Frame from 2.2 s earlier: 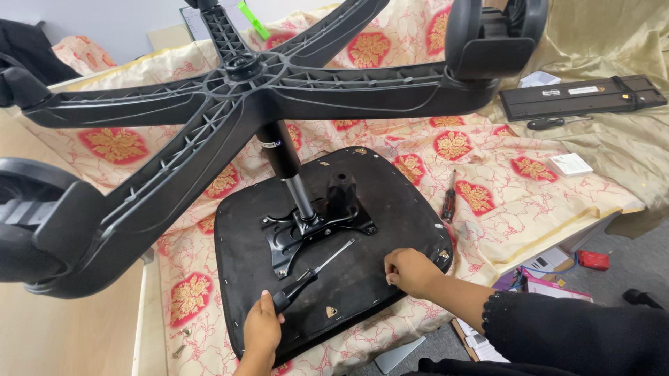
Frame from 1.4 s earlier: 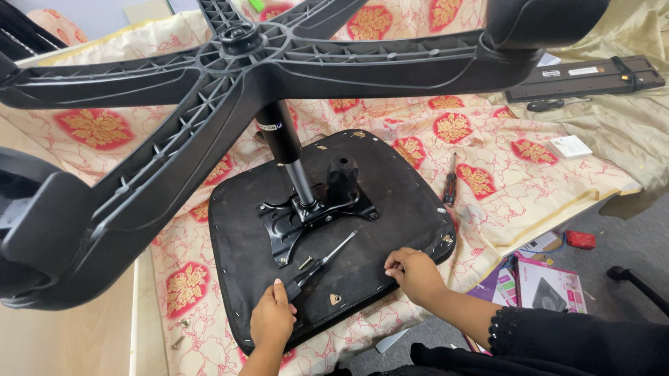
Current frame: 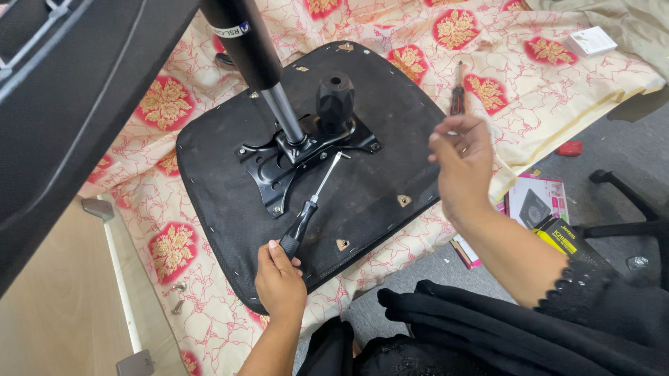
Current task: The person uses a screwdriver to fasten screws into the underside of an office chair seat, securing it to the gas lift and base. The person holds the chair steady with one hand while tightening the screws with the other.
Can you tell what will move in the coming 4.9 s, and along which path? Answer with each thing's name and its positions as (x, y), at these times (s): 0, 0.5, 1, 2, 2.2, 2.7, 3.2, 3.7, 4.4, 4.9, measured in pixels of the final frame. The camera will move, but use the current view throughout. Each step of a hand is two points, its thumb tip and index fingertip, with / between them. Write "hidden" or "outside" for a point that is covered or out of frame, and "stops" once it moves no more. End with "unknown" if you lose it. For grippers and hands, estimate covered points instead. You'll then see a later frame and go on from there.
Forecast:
black-handled screwdriver: (309, 208) (404, 196) (526, 121) (502, 128) (498, 127) (495, 127) (485, 131) (481, 132) (473, 136) (477, 128)
left hand: (274, 243)/(288, 250) (366, 218)/(361, 223) (368, 258)/(369, 209) (364, 259)/(369, 210) (363, 259)/(369, 210) (362, 259)/(369, 210) (361, 257)/(367, 209) (358, 256)/(362, 208) (350, 258)/(357, 210) (353, 261)/(360, 213)
right hand: (434, 139)/(448, 123) (385, 239)/(365, 205) (537, 102)/(571, 70) (493, 103)/(530, 86) (486, 104)/(519, 82) (480, 106)/(512, 98) (482, 133)/(478, 108) (476, 113)/(483, 105) (466, 112)/(488, 102) (466, 102)/(467, 102)

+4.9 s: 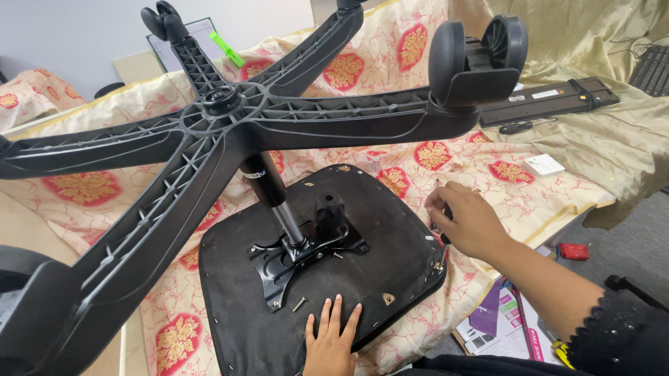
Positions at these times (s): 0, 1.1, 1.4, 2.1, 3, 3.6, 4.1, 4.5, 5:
black-handled screwdriver: (446, 232) (448, 233) (453, 235) (458, 233) (456, 238) (450, 230) (459, 236) (423, 224) (380, 218)
left hand: (352, 357)/(358, 306) (363, 343)/(359, 305) (364, 346)/(360, 303) (365, 349)/(364, 305) (359, 348)/(359, 303) (361, 349)/(360, 304) (365, 353)/(365, 306) stops
right hand: (434, 212)/(436, 211) (449, 223)/(440, 221) (448, 213)/(445, 190) (471, 225)/(459, 223) (455, 230)/(466, 219) (446, 209)/(461, 193) (456, 213)/(469, 201) (459, 224)/(465, 219) (408, 259)/(412, 244)

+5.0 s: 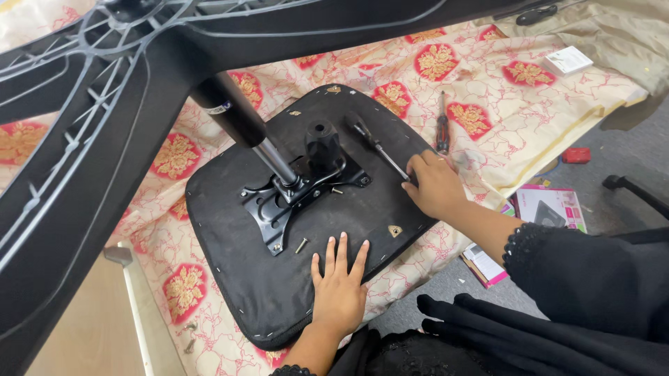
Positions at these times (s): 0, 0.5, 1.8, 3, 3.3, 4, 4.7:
black-handled screwdriver: (376, 146) (377, 144) (458, 151) (462, 155) (455, 156) (376, 185) (394, 182)
metal screw: (446, 194) (446, 194) (446, 194) (437, 203) (432, 208) (438, 202) (444, 197)
right hand: (408, 189)/(413, 173) (398, 160)/(386, 158) (440, 159)/(447, 148) (439, 198)/(440, 194) (430, 203)/(436, 198) (406, 216)/(413, 217) (429, 198)/(439, 183)

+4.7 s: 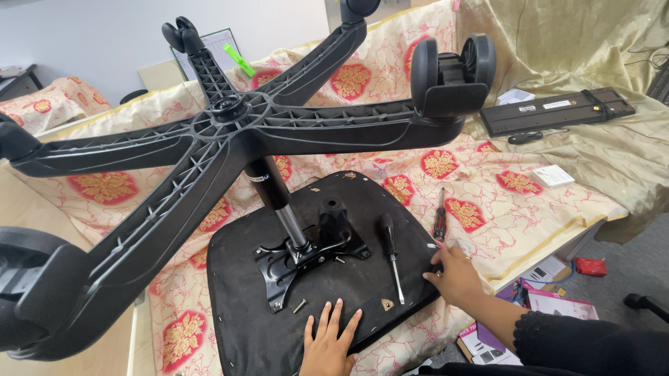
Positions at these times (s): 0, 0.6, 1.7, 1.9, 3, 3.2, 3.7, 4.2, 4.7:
right hand: (425, 274)/(435, 261) (438, 274)/(440, 273) (438, 272)/(439, 272) (443, 273)/(437, 271) (445, 276)/(444, 273) (446, 280)/(442, 277) (444, 276)/(445, 272) stops

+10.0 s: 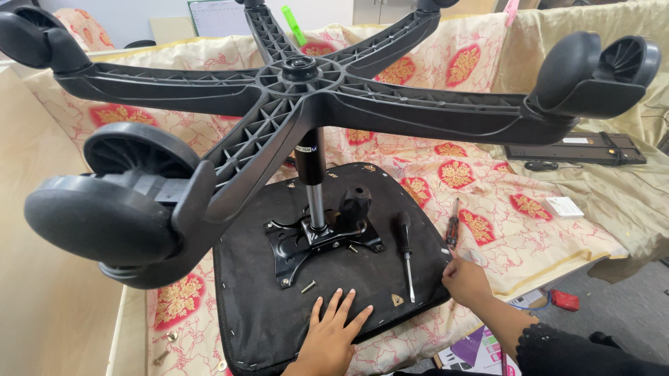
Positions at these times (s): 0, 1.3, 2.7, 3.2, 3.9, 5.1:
left hand: (356, 350)/(371, 307) (351, 351)/(364, 311) (351, 355)/(366, 311) (363, 331)/(345, 294) (364, 326)/(343, 290) (360, 319)/(342, 287)

